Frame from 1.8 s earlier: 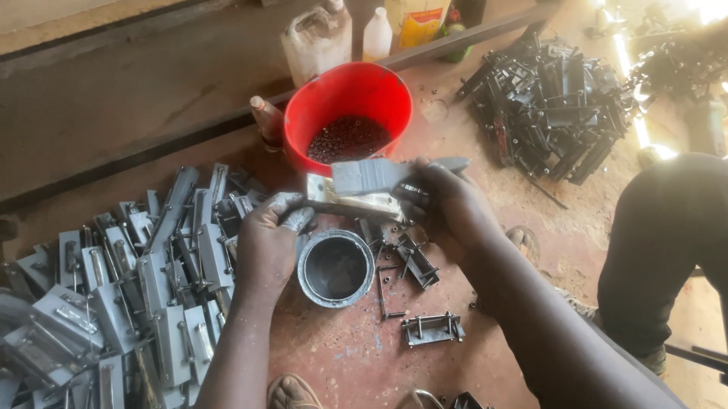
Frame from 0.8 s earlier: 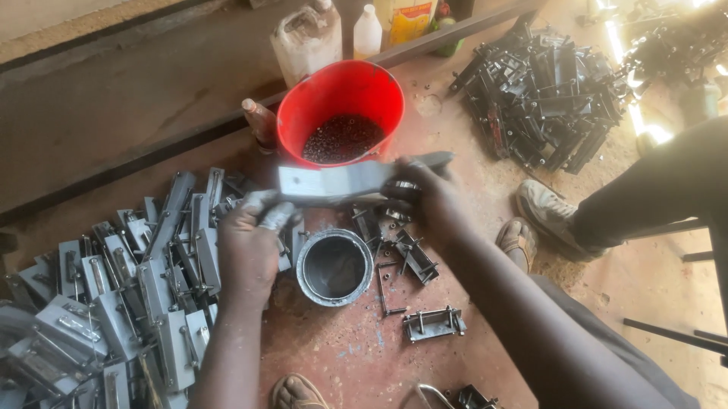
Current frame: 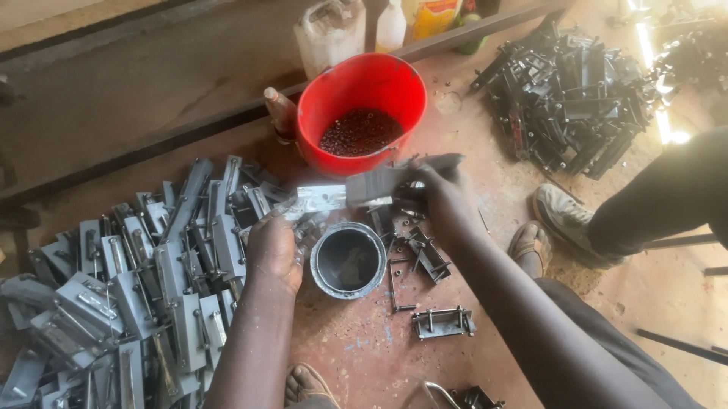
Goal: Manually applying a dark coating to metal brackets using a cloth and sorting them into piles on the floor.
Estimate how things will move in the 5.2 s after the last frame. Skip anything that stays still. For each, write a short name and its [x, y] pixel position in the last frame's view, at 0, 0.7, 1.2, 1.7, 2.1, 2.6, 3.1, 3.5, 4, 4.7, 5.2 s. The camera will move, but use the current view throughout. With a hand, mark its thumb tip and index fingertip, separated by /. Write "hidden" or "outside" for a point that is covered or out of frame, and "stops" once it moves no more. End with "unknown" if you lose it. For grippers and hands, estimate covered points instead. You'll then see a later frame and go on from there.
flat paintbrush: [400, 176] [441, 167] [406, 177] [409, 174] [402, 164] [446, 169] [446, 174] [458, 168] [452, 167] [367, 188] [428, 172]
grey angle bracket with holes: [341, 197] [332, 189] [352, 192] [343, 189] [357, 197] [335, 189] [358, 189] [320, 232] [301, 203] [336, 212] [320, 196]
left hand: [305, 205]/[304, 199] [280, 198]/[280, 198] [315, 199]/[316, 195] [305, 195]/[301, 191] [315, 201]/[314, 195] [294, 198]/[298, 190] [307, 199]/[316, 187] [291, 237]/[312, 224] [269, 225]/[270, 218] [290, 206]/[291, 195] [263, 196]/[264, 192]
right hand: [409, 164]/[414, 165] [445, 155]/[449, 160] [414, 164]/[418, 164] [412, 161]/[417, 163] [415, 149]/[415, 151] [454, 152]/[457, 156] [458, 161]/[461, 164] [467, 150]/[468, 154] [463, 150]/[464, 156] [379, 176]/[376, 185] [436, 168]/[435, 172]

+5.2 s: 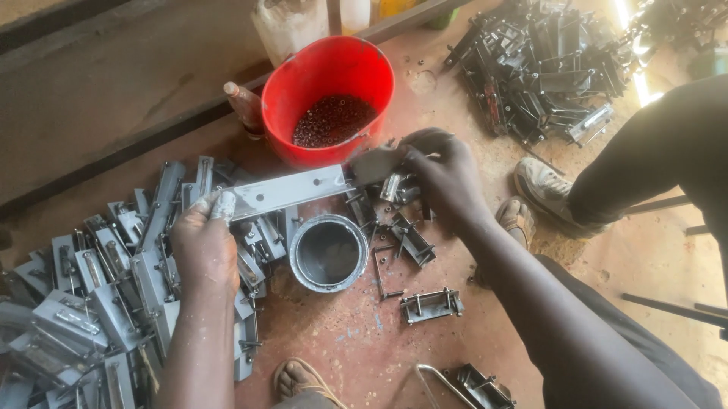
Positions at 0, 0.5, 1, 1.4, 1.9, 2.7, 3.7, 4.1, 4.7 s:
flat paintbrush: [392, 158] [375, 168] [390, 146] [400, 150] [381, 170] [356, 194] [404, 164] [407, 166] [380, 182]
grey angle bracket with holes: [287, 192] [292, 193] [287, 194] [299, 198] [321, 209] [324, 209] [308, 203] [296, 204] [312, 197]
left hand: [225, 198]/[227, 193] [242, 196]/[250, 189] [223, 197]/[228, 192] [250, 195]/[256, 190] [287, 200]/[289, 201] [301, 203]/[301, 199] [256, 195]/[260, 191] [237, 194]/[239, 189] [255, 185]/[253, 178]
right hand: [399, 153]/[400, 158] [380, 163]/[382, 164] [390, 143]/[397, 153] [407, 136]/[412, 139] [383, 156]/[391, 155] [369, 165]/[373, 170] [407, 150]/[405, 157] [415, 154]/[414, 155] [383, 158]/[387, 160]

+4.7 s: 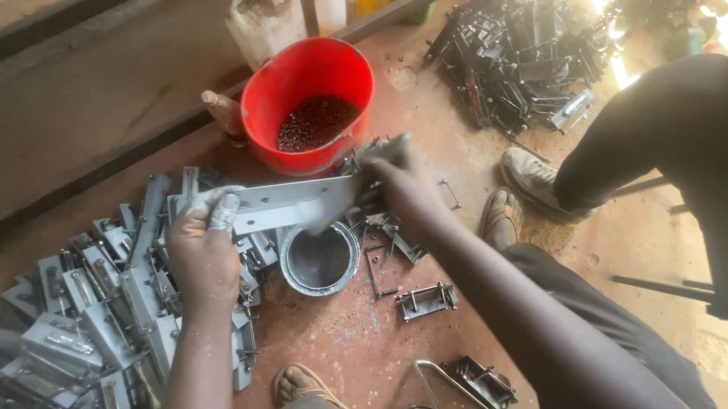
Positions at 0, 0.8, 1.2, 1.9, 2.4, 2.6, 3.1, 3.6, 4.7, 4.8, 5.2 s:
flat paintbrush: [358, 185] [393, 158] [402, 142] [374, 170] [364, 200] [371, 182] [366, 200] hidden [435, 245] [422, 248] [401, 232]
grey angle bracket with holes: [291, 204] [285, 199] [295, 221] [273, 241] [294, 221] [279, 231] [273, 219] [275, 212] [271, 220] [282, 221] [303, 216]
metal strip with two bolts: hidden hidden hidden hidden hidden hidden hidden hidden [391, 202] [374, 205] [356, 195]
left hand: [231, 197]/[230, 189] [222, 205]/[230, 199] [266, 235]/[271, 224] [245, 236]/[248, 228] [239, 218]/[246, 205] [229, 230]/[232, 215] [215, 235]/[214, 208] [226, 224]/[224, 200] [229, 221]/[233, 197] [228, 222]/[230, 198] [254, 209]/[255, 191]
right hand: [359, 160]/[364, 162] [397, 143]/[406, 140] [404, 126]/[408, 127] [385, 152]/[388, 150] [370, 186]/[374, 186] [375, 175]/[382, 173] [370, 189]/[372, 186] [388, 243]/[396, 242] [390, 211]/[389, 199] [383, 211]/[375, 197] [367, 201]/[358, 190]

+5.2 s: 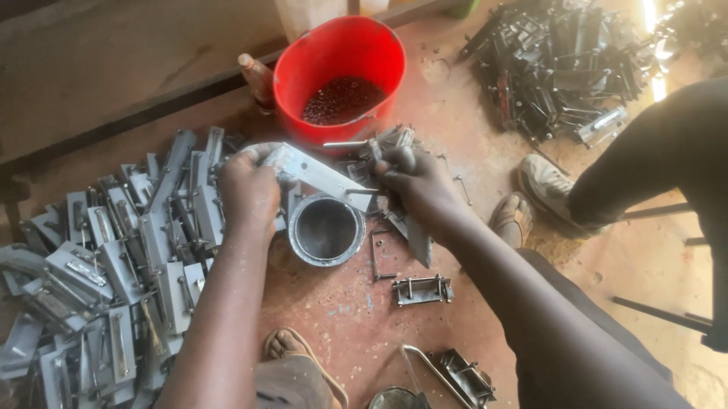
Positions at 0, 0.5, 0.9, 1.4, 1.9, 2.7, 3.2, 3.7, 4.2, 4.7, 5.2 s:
flat paintbrush: [412, 210] [392, 223] [398, 228] [397, 220] [413, 217] [410, 219] [385, 238] [387, 247] [405, 206] [348, 194] [352, 184]
grey angle bracket with holes: [322, 178] [310, 185] [311, 183] [330, 185] [348, 242] [386, 147] [366, 151] [355, 169] [304, 177] [299, 213] [301, 218]
metal strip with two bolts: [374, 168] [351, 186] [340, 195] [336, 187] [338, 253] hidden hidden hidden hidden hidden hidden
left hand: [278, 164]/[281, 149] [279, 172]/[287, 156] [279, 166]/[284, 155] [298, 155]/[301, 151] [337, 193]/[339, 182] [338, 203]/[343, 209] [335, 152]/[379, 202] [355, 182]/[362, 201] [304, 200]/[295, 212] [307, 215]/[287, 243] [307, 206]/[279, 246]
right hand: [384, 175]/[377, 164] [359, 200]/[348, 183] [361, 214]/[347, 196] [340, 198]/[365, 173] [366, 208]/[352, 191] [389, 169]/[398, 163] [360, 181]/[364, 173] [355, 195]/[357, 190] [392, 156]/[397, 187] [346, 190]/[351, 183] [354, 186]/[354, 171]

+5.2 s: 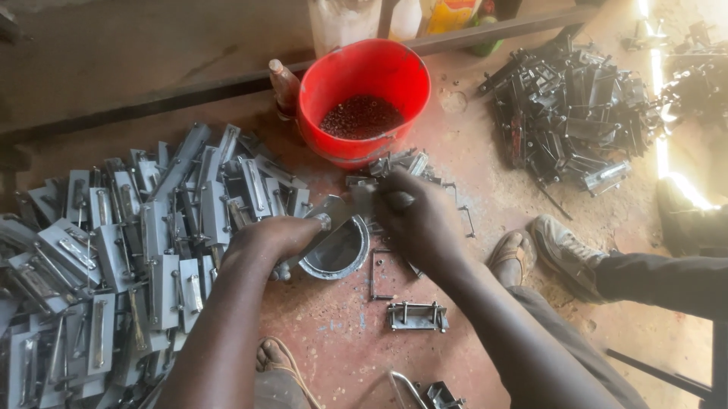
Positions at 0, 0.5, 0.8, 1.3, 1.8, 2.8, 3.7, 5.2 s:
flat paintbrush: [373, 201] [392, 169] [446, 144] [403, 174] [406, 187] [445, 161] hidden [458, 238]
grey angle bracket with holes: [316, 227] [318, 224] [299, 176] [270, 143] [246, 141] [382, 248] [321, 172] [357, 177]
metal strip with two bolts: hidden hidden [302, 161] [286, 133] [271, 128] hidden hidden hidden
metal strip with two bolts: [372, 275] [372, 275] [372, 275] [372, 275] [372, 275] [372, 275] [372, 275] [418, 160]
left hand: [325, 217]/[288, 253] [330, 213]/[308, 239] [305, 210]/[288, 192] [315, 178]/[253, 115] [310, 176]/[237, 116] [379, 293]/[386, 212] [312, 153]/[329, 182] [360, 222]/[329, 163]
right hand: [374, 203]/[376, 188] [394, 174]/[389, 170] [472, 134]/[461, 149] [435, 155]/[430, 177] [430, 168]/[430, 184] [465, 135]/[459, 147] [392, 254]/[404, 256] [426, 199]/[417, 192]

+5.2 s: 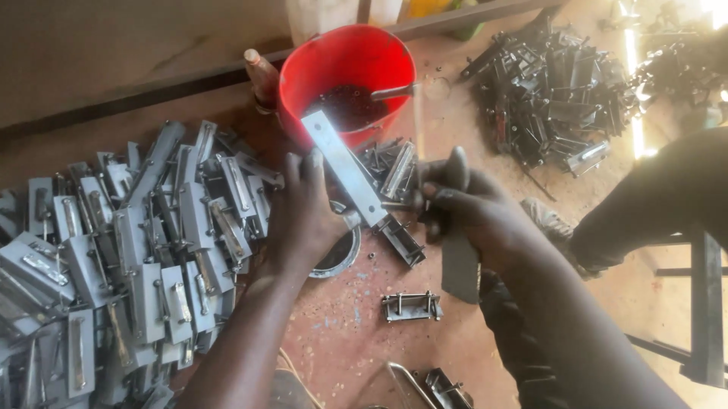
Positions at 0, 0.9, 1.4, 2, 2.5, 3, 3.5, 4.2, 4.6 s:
flat paintbrush: [458, 227] [438, 240] [447, 249] [441, 245] hidden hidden hidden [441, 274] [426, 292]
grey angle bracket with holes: [345, 168] [360, 183] [382, 197] [419, 210] [270, 308] outside outside hidden hidden
metal strip with two bolts: [416, 148] [379, 163] [381, 182] hidden hidden hidden hidden hidden hidden
left hand: [355, 216]/[319, 155] [362, 228]/[338, 164] [378, 235]/[362, 172] [401, 254]/[372, 203] unknown
right hand: [424, 189]/[414, 181] [400, 211]/[392, 202] [386, 214]/[387, 181] [402, 206]/[398, 214] [278, 220]/[259, 210] [174, 378]/[173, 355] [384, 315]/[377, 297] [403, 261]/[417, 247] [392, 264]/[398, 264]

